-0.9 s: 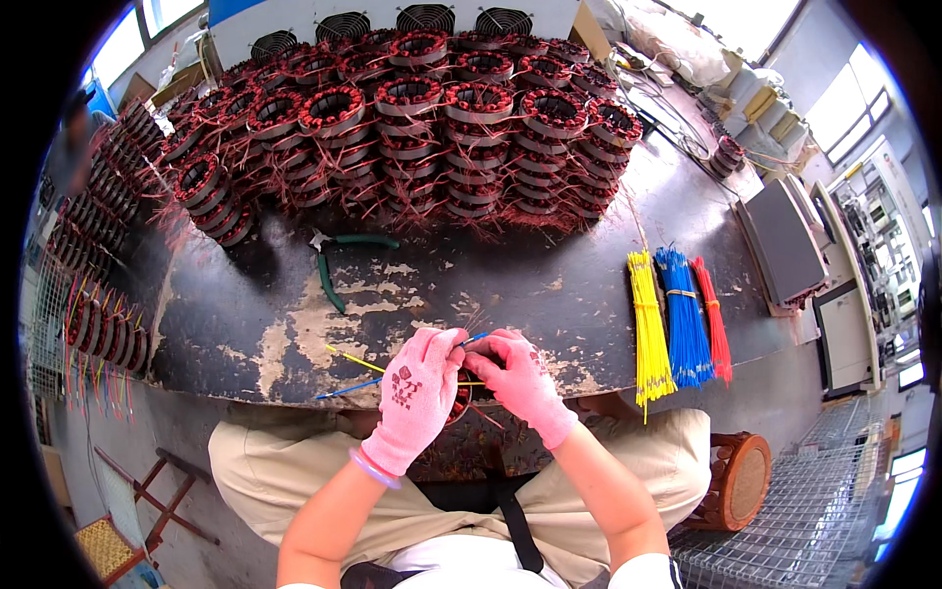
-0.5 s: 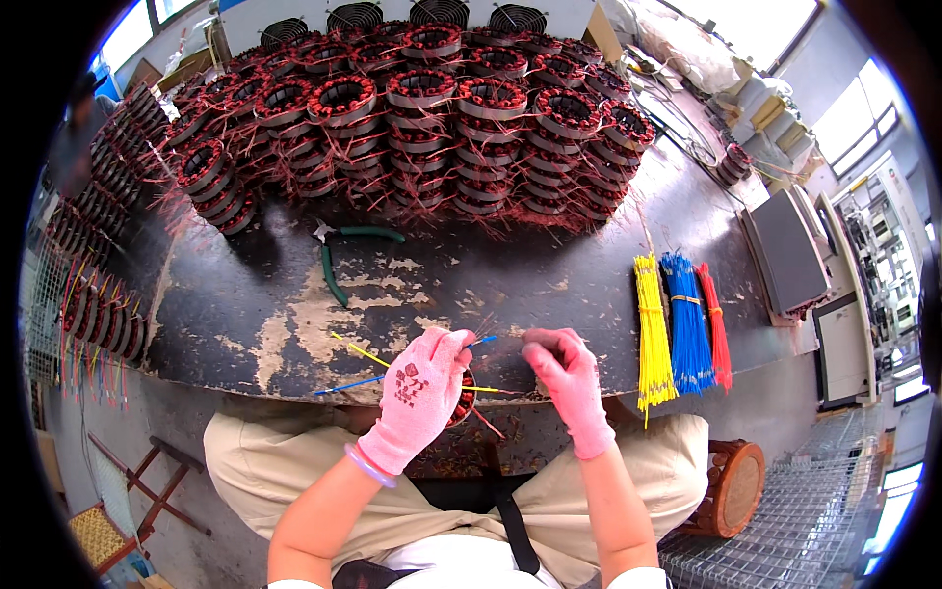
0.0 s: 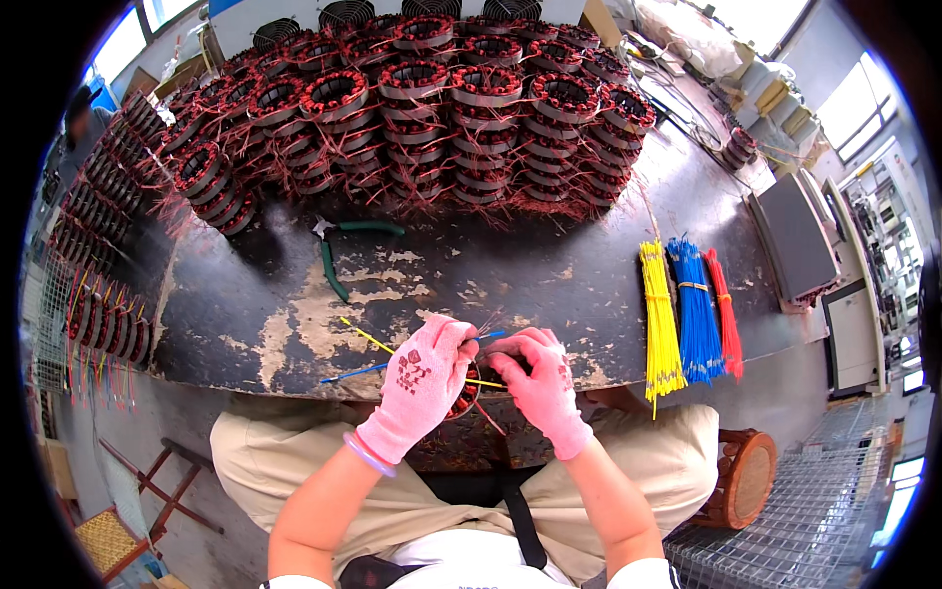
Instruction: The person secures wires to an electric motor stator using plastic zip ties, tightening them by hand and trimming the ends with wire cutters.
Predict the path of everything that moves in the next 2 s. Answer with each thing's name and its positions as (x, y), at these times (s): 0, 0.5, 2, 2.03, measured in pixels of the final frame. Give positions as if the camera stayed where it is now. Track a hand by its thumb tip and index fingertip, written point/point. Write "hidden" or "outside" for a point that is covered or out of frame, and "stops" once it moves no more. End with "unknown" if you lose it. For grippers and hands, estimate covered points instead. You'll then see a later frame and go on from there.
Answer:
left hand: (466, 351)/(470, 333) (478, 366)/(484, 352) (485, 374)/(491, 364) (486, 375)/(492, 364)
right hand: (496, 362)/(493, 354) (515, 358)/(514, 348) (517, 374)/(510, 365) (518, 376)/(510, 365)

